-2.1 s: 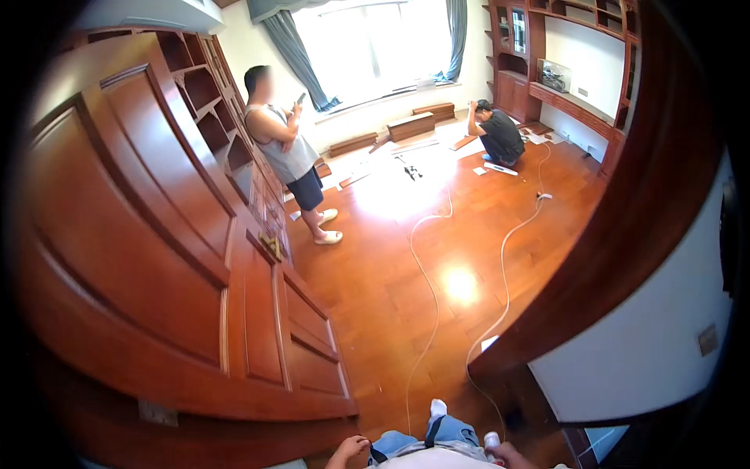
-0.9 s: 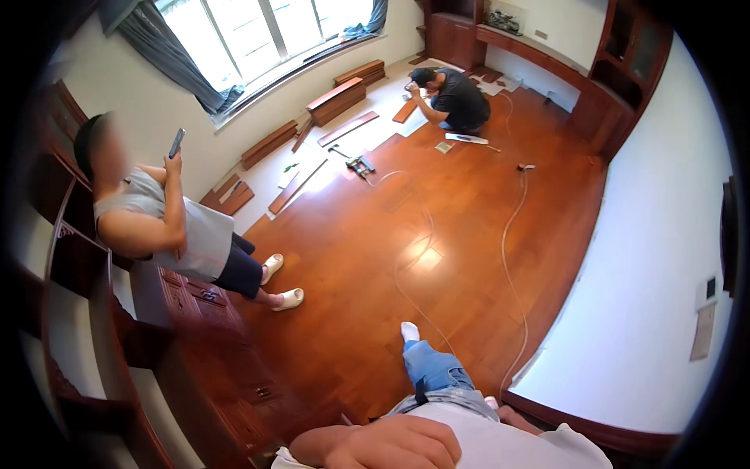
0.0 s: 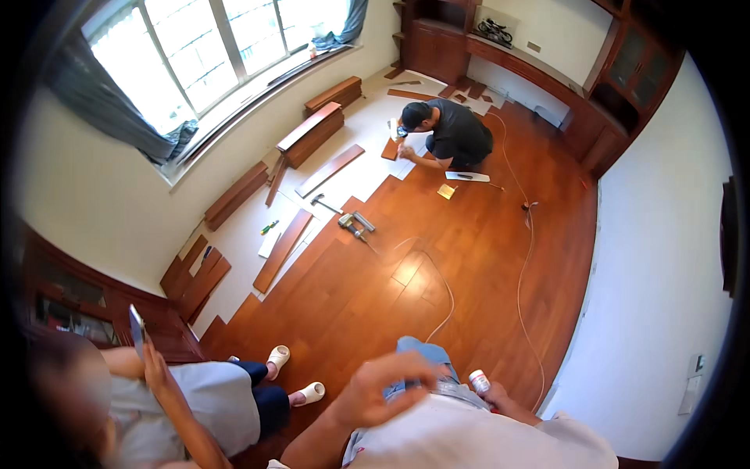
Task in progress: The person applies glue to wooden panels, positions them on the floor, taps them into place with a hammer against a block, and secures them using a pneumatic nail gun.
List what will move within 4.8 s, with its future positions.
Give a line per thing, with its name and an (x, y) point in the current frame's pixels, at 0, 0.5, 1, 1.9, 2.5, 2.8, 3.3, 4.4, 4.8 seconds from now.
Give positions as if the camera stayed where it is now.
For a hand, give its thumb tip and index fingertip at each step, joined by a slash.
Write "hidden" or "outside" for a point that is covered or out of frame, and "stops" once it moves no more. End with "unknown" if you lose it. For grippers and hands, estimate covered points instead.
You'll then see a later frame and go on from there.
white glue bottle with red nozzle: (480, 383) (438, 268) (331, 108) (273, 182) (293, 194) (288, 199) (285, 199) (239, 269) (242, 275)
left hand: (417, 387)/(438, 371) (317, 333)/(314, 332) (291, 325)/(292, 325) (270, 272)/(268, 268) (282, 273)/(272, 263) (278, 268)/(269, 259) (254, 295)/(249, 296) (249, 305)/(245, 304) (249, 305)/(245, 304)
right hand: (475, 394)/(484, 390) (432, 297)/(439, 294) (350, 129)/(359, 120) (287, 189)/(288, 183) (297, 183)/(299, 188) (292, 187)/(293, 194) (286, 194)/(284, 194) (257, 285)/(256, 285) (257, 292)/(256, 292)

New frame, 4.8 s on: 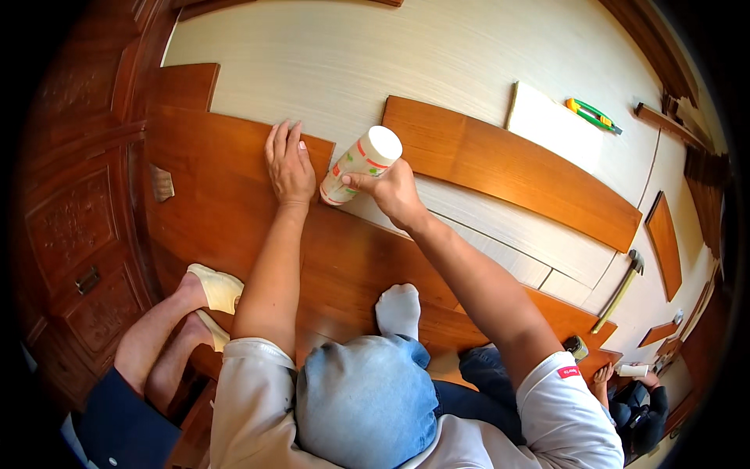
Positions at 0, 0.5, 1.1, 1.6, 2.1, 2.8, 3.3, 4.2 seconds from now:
white glue bottle with red nozzle: (360, 166) (497, 214) (607, 285) (622, 299) (620, 346) (659, 320) stops
orange-brown wooden floor plank: (518, 168) (518, 168) (518, 168) (518, 168) (518, 168) (531, 170) (493, 193) (479, 218)
left hand: (300, 143)/(299, 123) (294, 144)/(293, 125) (279, 138)/(276, 119) (276, 133)/(275, 115) (325, 129)/(311, 111) (469, 183)/(515, 137) (465, 218)/(492, 172) (449, 192)/(457, 181)
right hand: (347, 178)/(351, 162) (468, 218)/(468, 206) (595, 282)/(596, 276) (611, 300)/(618, 289) (610, 334)/(615, 329) (622, 272)/(628, 265) (607, 259)/(604, 255) (578, 282)/(577, 289)

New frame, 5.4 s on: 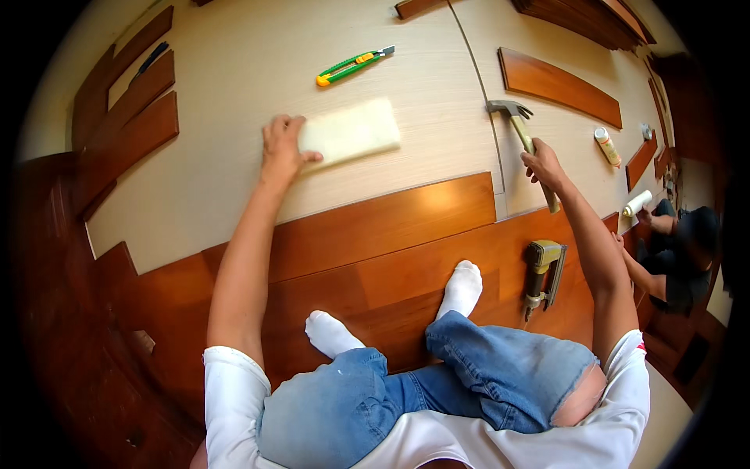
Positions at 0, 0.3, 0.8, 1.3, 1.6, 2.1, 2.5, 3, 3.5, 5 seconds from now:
claw hammer: (525, 141) (450, 91) (379, 112) (377, 118) (388, 119) (538, 211) (536, 216) (546, 151) (536, 136) (536, 136)
white tapping block: (343, 134) (366, 173) (361, 174) (361, 177) (364, 172) (374, 173) (387, 161) (333, 122) (322, 128) (322, 128)
pneumatic nail gun: (543, 272) (543, 272) (543, 272) (543, 272) (543, 272) (543, 272) (543, 272) (543, 272) (543, 271) (475, 153)
left hand: (319, 156)/(306, 120) (333, 190)/(325, 156) (333, 189)/(317, 154) (332, 190)/(317, 156) (330, 190)/(319, 155) (349, 184)/(335, 150) (349, 182)/(336, 148) (291, 150)/(276, 131) (253, 283)/(237, 263) (223, 295)/(211, 275)
right hand: (526, 155)/(529, 154) (470, 113)/(474, 108) (419, 104)/(407, 102) (419, 109)/(407, 105) (433, 122)/(425, 117) (545, 228)/(545, 226) (534, 232)/(535, 230) (537, 158)/(540, 165) (542, 270)/(547, 275) (482, 152)/(484, 162)

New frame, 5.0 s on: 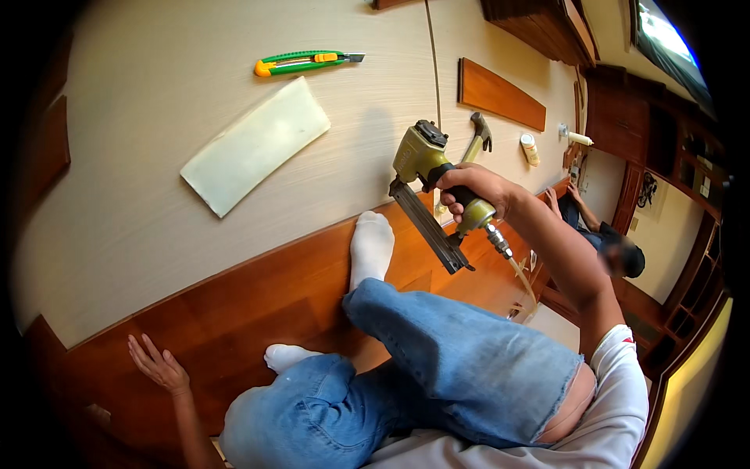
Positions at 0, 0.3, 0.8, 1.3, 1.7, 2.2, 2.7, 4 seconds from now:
pneumatic nail gun: (436, 188) (430, 190) (444, 186) (445, 184) (432, 187) (371, 212) (366, 222) (472, 176)
left hand: (162, 351)/(142, 333) (163, 351)/(142, 333) (163, 349)/(142, 331) (163, 349)/(142, 331) (183, 348)/(163, 342) (235, 331)/(207, 326) (257, 328)/(225, 324) (251, 329)/(217, 327)
right hand: (441, 184)/(438, 191) (433, 188)/(432, 195) (444, 185)/(445, 192) (448, 181)/(453, 190) (454, 191)/(454, 186) (382, 201)/(375, 215) (367, 211)/(368, 224) (467, 178)/(466, 186)

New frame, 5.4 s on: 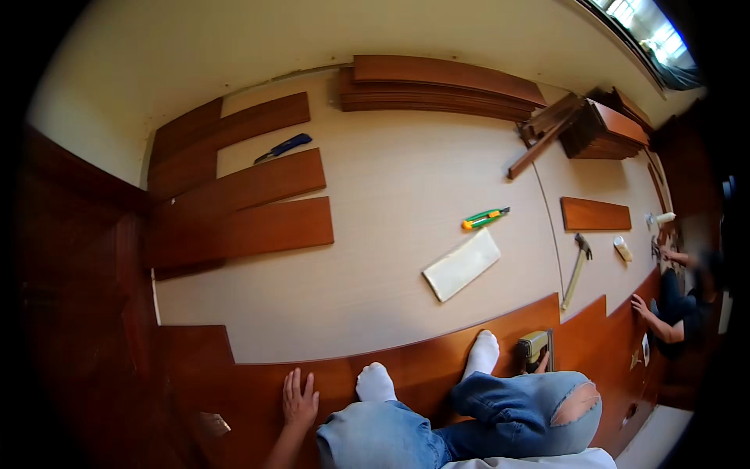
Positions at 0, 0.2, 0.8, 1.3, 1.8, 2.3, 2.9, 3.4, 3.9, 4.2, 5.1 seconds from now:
white tapping block: (462, 264) (462, 264) (462, 264) (441, 227) (431, 206) (433, 208) (431, 221) (440, 199) stops
reddish-brown wooden floor plank: (451, 74) (451, 74) (451, 74) (451, 74) (451, 74) (470, 79) (468, 154) (392, 144) (347, 310) (348, 323) (365, 330)
left hand: (317, 393)/(311, 375) (332, 351)/(323, 330) (332, 318)/(316, 292) (320, 324)/(310, 298) (399, 121)/(399, 112) (438, 92)/(455, 60) (411, 241)/(410, 170) (443, 242)/(340, 184) (378, 324)/(379, 313) (372, 337)/(377, 333) (359, 351)/(351, 329)
right hand: (529, 370)/(551, 349) (530, 365)/(551, 346) (520, 324)/(534, 303) (444, 250)/(437, 224) (431, 222)/(424, 205) (428, 227)/(422, 207) (439, 218)/(431, 200) (432, 300)/(428, 275) (457, 267)/(454, 258) (445, 281)/(442, 273) (420, 295)/(429, 293)

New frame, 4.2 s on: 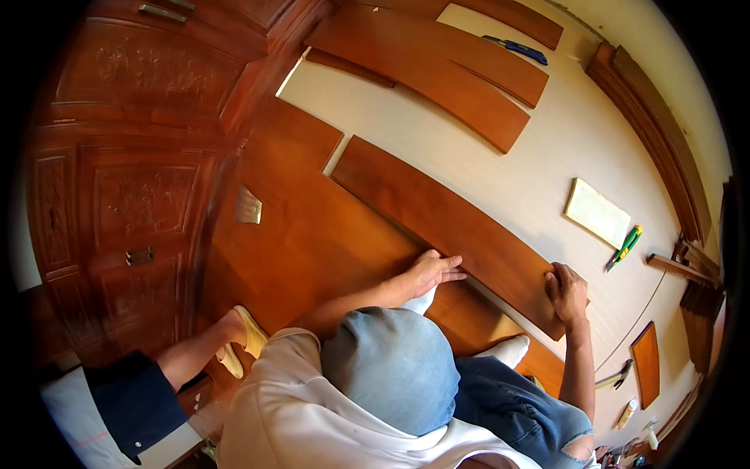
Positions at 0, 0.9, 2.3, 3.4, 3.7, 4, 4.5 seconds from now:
reddish-brown wooden floor plank: (455, 225) (456, 245) (577, 251) (590, 235) (589, 235) (586, 229) (600, 218)
wooden floor plank with dull brown underside: (670, 135) (670, 135) (670, 135) (680, 165) (691, 173) (714, 194) (506, 89)
left hand: (458, 256)/(463, 257) (439, 255)/(452, 232) (531, 236)/(567, 211) (658, 145)/(679, 132) (665, 147)/(695, 147) (667, 168)/(702, 137) (512, 184)/(529, 120)
right hand: (550, 275)/(553, 267) (521, 264)/(524, 271) (613, 300)/(626, 296) (625, 288)/(636, 288) (625, 287)/(635, 287) (627, 288)/(636, 290) (572, 286)/(553, 272)

